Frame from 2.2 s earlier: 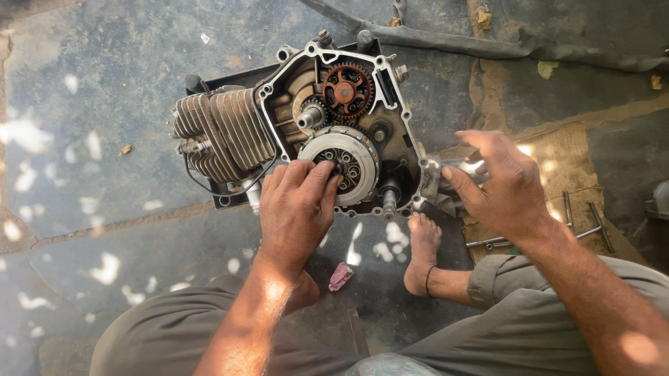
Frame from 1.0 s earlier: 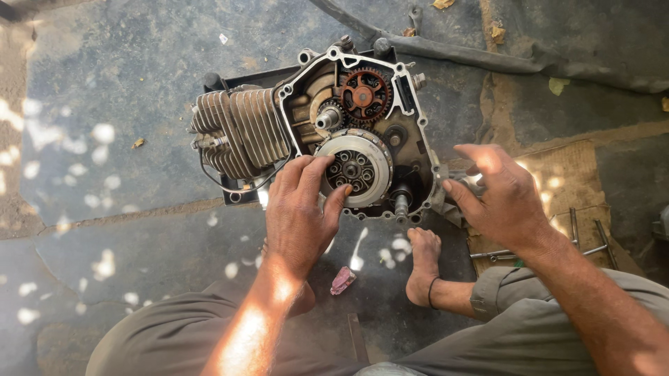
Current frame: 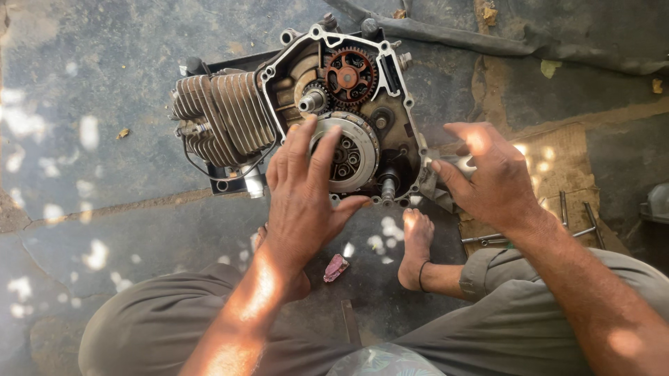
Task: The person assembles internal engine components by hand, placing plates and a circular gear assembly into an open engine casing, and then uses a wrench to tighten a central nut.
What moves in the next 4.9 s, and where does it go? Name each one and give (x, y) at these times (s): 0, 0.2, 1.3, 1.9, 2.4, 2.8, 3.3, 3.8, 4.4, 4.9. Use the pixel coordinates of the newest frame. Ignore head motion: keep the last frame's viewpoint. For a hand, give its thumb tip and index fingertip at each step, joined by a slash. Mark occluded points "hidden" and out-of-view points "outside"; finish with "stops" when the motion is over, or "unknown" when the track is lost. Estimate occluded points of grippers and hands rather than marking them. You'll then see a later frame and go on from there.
left hand: (366, 206)/(337, 131) (358, 200)/(327, 123) (359, 198)/(318, 125) (357, 196)/(312, 128) (351, 195)/(329, 137) (352, 197)/(336, 136) (371, 186)/(375, 139) (372, 166)/(372, 129) (369, 175)/(375, 144) (371, 168)/(372, 137)
right hand: (435, 166)/(448, 130) (432, 168)/(446, 131) (432, 167)/(442, 127) (434, 163)/(445, 124) (436, 161)/(448, 123) (438, 158)/(452, 123) (452, 162)/(473, 117) (497, 166)/(542, 118) (507, 163)/(549, 114) (512, 158)/(557, 112)

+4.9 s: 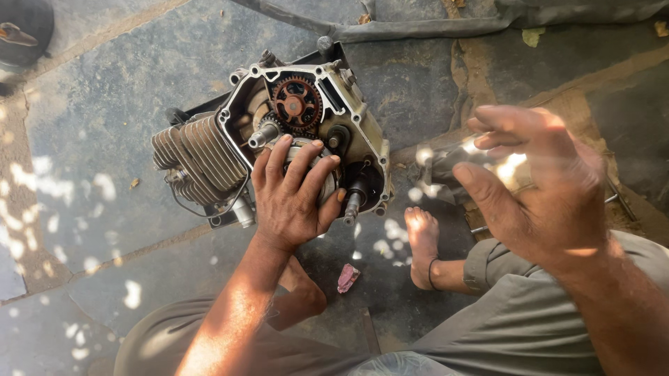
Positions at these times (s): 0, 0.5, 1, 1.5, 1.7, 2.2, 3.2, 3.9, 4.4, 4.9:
round silver clutch assembly: (304, 173) (307, 174) (311, 172) (307, 177) (309, 185) (299, 189) (317, 198) (314, 186) (312, 190) (308, 188)
left hand: (341, 189)/(334, 159) (342, 193)/(337, 161) (348, 190)/(342, 159) (345, 194)/(337, 161) (350, 204)/(334, 161) (267, 203)/(247, 185) (284, 190)/(270, 182) (289, 203)/(279, 190) (283, 197)/(268, 184) (280, 200)/(264, 186)
right hand: (457, 169)/(494, 113) (441, 163)/(470, 109) (440, 152)/(464, 98) (444, 156)/(466, 105) (433, 161)/(451, 110) (392, 173)/(397, 130) (334, 194)/(321, 158) (315, 172)/(317, 122) (325, 184)/(330, 117) (318, 181)/(323, 114)

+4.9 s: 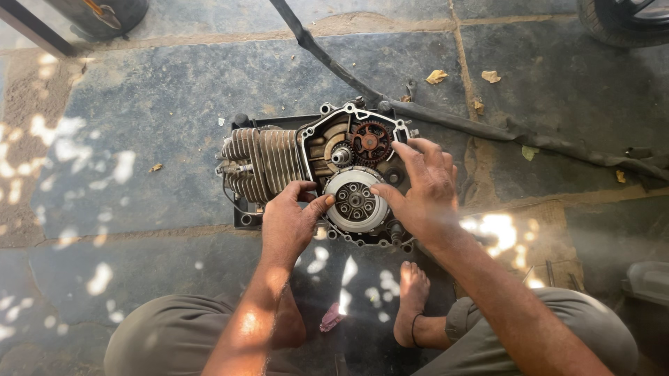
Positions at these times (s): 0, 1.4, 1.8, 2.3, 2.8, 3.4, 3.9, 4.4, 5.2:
left hand: (334, 200)/(316, 189) (337, 198)/(304, 175) (342, 224)/(296, 169) (338, 214)/(287, 159) (337, 205)/(298, 166) (371, 215)/(353, 185) (359, 214)/(360, 188) (353, 215)/(376, 195) (355, 219)/(350, 187)
right hand: (372, 193)/(398, 145) (379, 203)/(400, 161) (405, 202)/(372, 185) (399, 215)/(384, 203) (397, 235)/(392, 224) (416, 214)/(406, 196) (415, 211)/(409, 190) (417, 211)/(409, 190) (440, 200)/(436, 172)

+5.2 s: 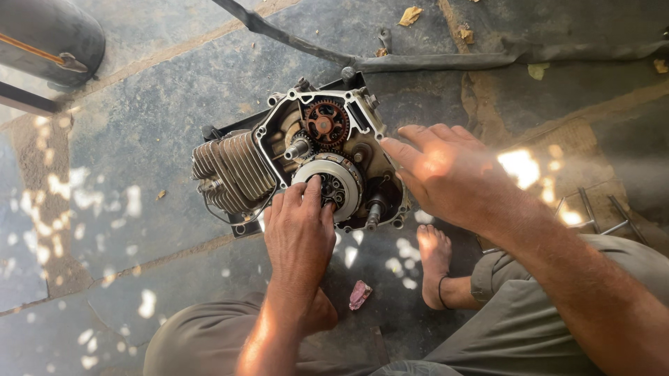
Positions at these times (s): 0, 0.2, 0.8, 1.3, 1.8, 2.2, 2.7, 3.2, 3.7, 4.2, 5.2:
left hand: (330, 208)/(314, 178) (325, 206)/(318, 178) (321, 202)/(335, 181) (337, 201)/(309, 180) (337, 202)/(305, 185) (340, 201)/(309, 183) (339, 197)/(307, 193) (321, 202)/(313, 178) (321, 207)/(332, 193) (311, 205)/(256, 170) (365, 211)/(331, 171)
right hand: (403, 171)/(389, 141) (406, 169)/(393, 138) (412, 166)/(395, 134) (404, 181)/(395, 141) (409, 198)/(391, 148) (406, 198)/(388, 150) (414, 193)/(398, 140) (415, 191)/(398, 137) (415, 192)/(398, 140) (415, 195)/(396, 142) (408, 205)/(387, 157)

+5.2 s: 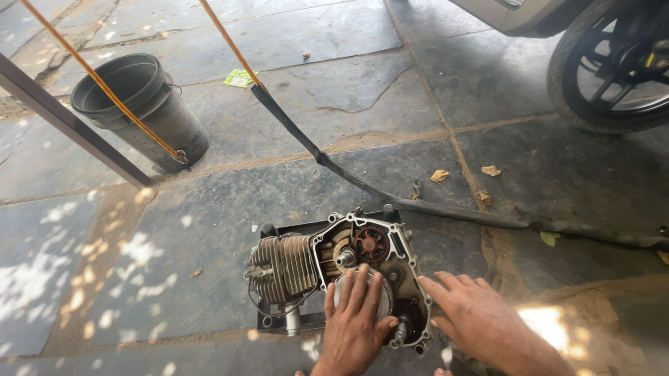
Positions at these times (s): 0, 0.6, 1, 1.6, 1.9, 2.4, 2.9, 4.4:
round silver clutch assembly: (363, 298) (363, 295) (367, 294) (366, 289) (365, 290) (365, 290) (365, 290) (333, 288)
left hand: (394, 321)/(371, 277) (395, 314)/(374, 274) (342, 287)/(332, 269) (342, 287)/(338, 276) (341, 288)/(337, 278) (342, 286)/(337, 277) (342, 286)/(335, 274) outside
right hand: (435, 323)/(420, 276) (425, 318)/(414, 274) (416, 309)/(403, 269) (399, 291)/(387, 262) (405, 282)/(391, 267) (410, 290)/(384, 285) (405, 294)/(382, 287) outside

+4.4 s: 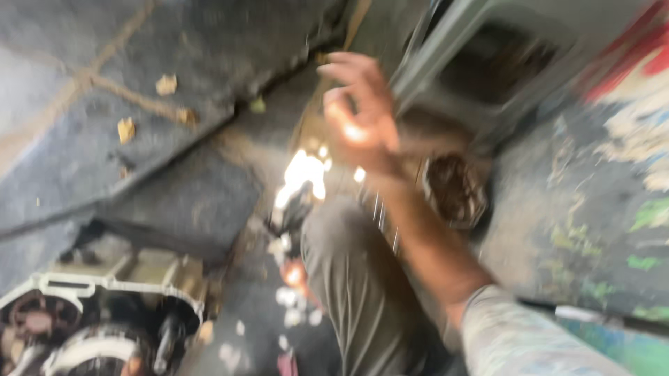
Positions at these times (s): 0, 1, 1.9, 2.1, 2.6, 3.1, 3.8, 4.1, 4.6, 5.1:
round silver clutch assembly: (96, 361) (88, 340) (85, 340) (87, 343) (104, 329) (98, 306) (57, 364) stops
small metal nut: hidden hidden hidden hidden (402, 226) (326, 256) (59, 362) (72, 348) (68, 352) hidden
left hand: (324, 305)/(292, 280) (314, 329)/(283, 308) (308, 327)/(276, 309) (303, 326)/(270, 309) (181, 293)/(118, 295) (146, 306)/(41, 309) (97, 374)/outside (106, 373)/outside (98, 368)/outside (97, 371)/outside
right hand: (337, 98)/(329, 76) (425, 235)/(427, 230) (415, 224)/(415, 215) (416, 230)/(420, 233) (404, 215)/(404, 216) (262, 28)/(263, 19) (76, 356)/(47, 368) (85, 343)/(60, 351) (83, 344)/(55, 355) (80, 351)/(77, 347)

